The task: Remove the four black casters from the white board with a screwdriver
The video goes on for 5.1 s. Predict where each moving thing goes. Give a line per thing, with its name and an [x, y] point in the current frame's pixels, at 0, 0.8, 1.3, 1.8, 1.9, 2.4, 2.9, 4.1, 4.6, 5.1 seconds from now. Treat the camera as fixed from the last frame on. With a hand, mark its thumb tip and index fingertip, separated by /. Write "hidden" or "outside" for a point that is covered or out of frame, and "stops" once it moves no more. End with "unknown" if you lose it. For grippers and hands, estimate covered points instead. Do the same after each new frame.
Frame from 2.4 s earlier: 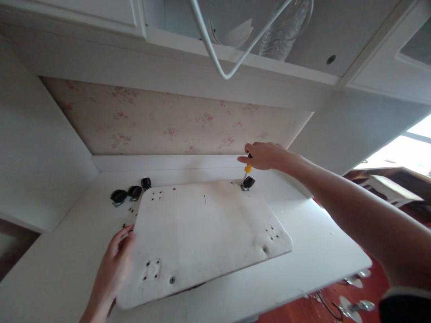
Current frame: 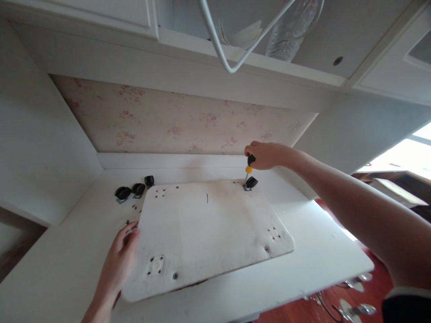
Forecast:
yellow and black screwdriver: [249, 169] [253, 162] [296, 186] [323, 235] [323, 235] [307, 228] [292, 209] [289, 206] [291, 183] [283, 172]
small dark screw: hidden hidden hidden hidden hidden [246, 183] [210, 179] [126, 213] hidden hidden
left hand: [139, 229]/[137, 225] [138, 228]/[137, 225] [225, 206]/[227, 208] [246, 187]/[243, 183] [247, 187]/[244, 184] [246, 183]/[245, 185] [211, 178]/[210, 179] [125, 214]/[126, 213] [141, 208]/[141, 205] [211, 260]/[212, 245]
right hand: [250, 164]/[246, 158] [259, 155]/[257, 152] [320, 192]/[319, 190] [347, 250]/[345, 249] [347, 250]/[344, 250] [329, 241]/[327, 240] [311, 218]/[308, 216] [307, 211]/[308, 209] [312, 176]/[312, 175] [294, 158]/[293, 157]

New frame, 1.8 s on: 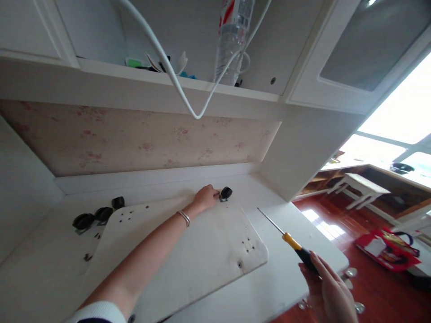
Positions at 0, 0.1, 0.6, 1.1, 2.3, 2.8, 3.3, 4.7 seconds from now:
yellow and black screwdriver: [291, 240] [291, 241] [277, 235] [261, 217] [259, 214] [255, 191] [246, 182] [246, 182]
small dark screw: hidden hidden [221, 195] [180, 195] [83, 245] hidden hidden hidden
left hand: [220, 198]/[218, 195] [221, 198]/[219, 195] [220, 194]/[220, 196] [180, 194]/[181, 195] [80, 248]/[83, 246] [95, 239]/[98, 235] [171, 290]/[174, 272] [186, 295]/[195, 268]
right hand: [310, 254]/[311, 253] [310, 254]/[311, 253] [295, 247]/[295, 245] [276, 224]/[277, 222] [274, 217]/[276, 214] [270, 183]/[274, 182] [252, 168]/[254, 166] [255, 167]/[254, 169]

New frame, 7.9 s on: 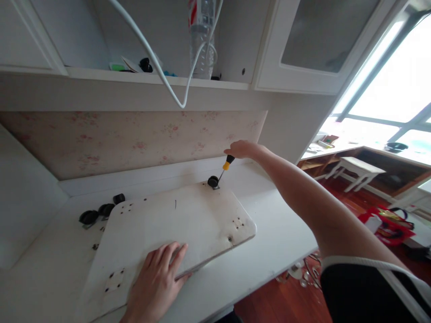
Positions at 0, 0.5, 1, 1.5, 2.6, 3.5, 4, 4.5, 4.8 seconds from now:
yellow and black screwdriver: [226, 166] [225, 164] [225, 165] [227, 163] [231, 165] [233, 166] [238, 161] [254, 164] [255, 172]
right hand: [226, 155]/[231, 156] [226, 158]/[226, 155] [225, 162]/[225, 154] [224, 155]/[228, 152] [232, 162]/[231, 155] [231, 157]/[233, 154] [249, 159]/[241, 155] [258, 154]/[261, 153] [244, 169]/[242, 168]

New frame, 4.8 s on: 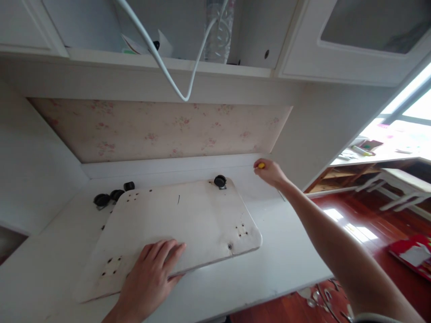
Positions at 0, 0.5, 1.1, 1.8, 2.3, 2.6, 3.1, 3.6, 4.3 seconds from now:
yellow and black screwdriver: [268, 176] [236, 183] [245, 181] [178, 229] [161, 234] [181, 233] [213, 226] [239, 214] [243, 195]
small dark screw: hidden [226, 183] [233, 181] [150, 228] [121, 230] [94, 227] hidden hidden hidden
left hand: [177, 267]/[185, 247] [178, 269]/[184, 247] [182, 273]/[184, 250] [148, 234]/[160, 233] [116, 231]/[125, 241] [91, 230]/[96, 232] [103, 221]/[108, 225] [184, 229]/[183, 238] [219, 193]/[220, 195]
right hand: [255, 170]/[254, 169] [228, 184]/[226, 185] [234, 182]/[233, 183] [155, 232]/[151, 237] [137, 245]/[127, 244] [172, 244]/[160, 258] [209, 231]/[200, 236] [231, 215]/[236, 215] [253, 198]/[255, 195]

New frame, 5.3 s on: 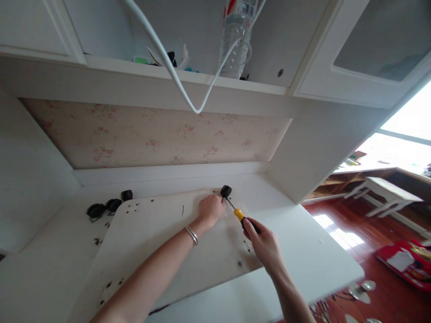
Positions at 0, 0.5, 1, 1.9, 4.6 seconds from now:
yellow and black screwdriver: [239, 214] [239, 214] [202, 215] [214, 223] hidden
white board: [181, 249] [181, 249] [181, 249] [181, 249] [233, 220]
black caster: [226, 191] [225, 190] [177, 185] [69, 224] [70, 225]
left hand: [225, 200]/[221, 202] [223, 198]/[222, 196] [174, 193]/[176, 193] [73, 230]/[70, 235] [172, 194]/[174, 193]
right hand: [245, 221]/[243, 220] [246, 221]/[243, 219] [207, 223]/[209, 215] [225, 230]/[225, 225] unknown

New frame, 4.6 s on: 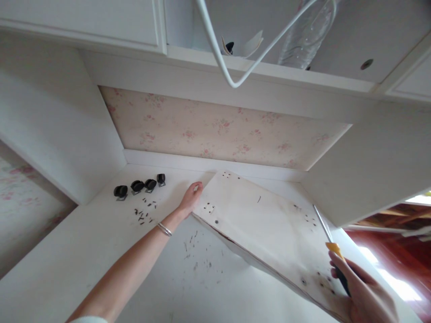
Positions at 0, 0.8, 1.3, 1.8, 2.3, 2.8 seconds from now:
yellow and black screwdriver: hidden [258, 182] [257, 232] [237, 210] [222, 188] [224, 186]
white board: [263, 225] [206, 214] [198, 217] [172, 231] [172, 219] [172, 220]
left hand: [203, 185]/[203, 184] [138, 240]/[137, 244] [132, 209]/[142, 210] [101, 272]/[108, 255] [123, 286]/[122, 272] [78, 314]/[87, 305]

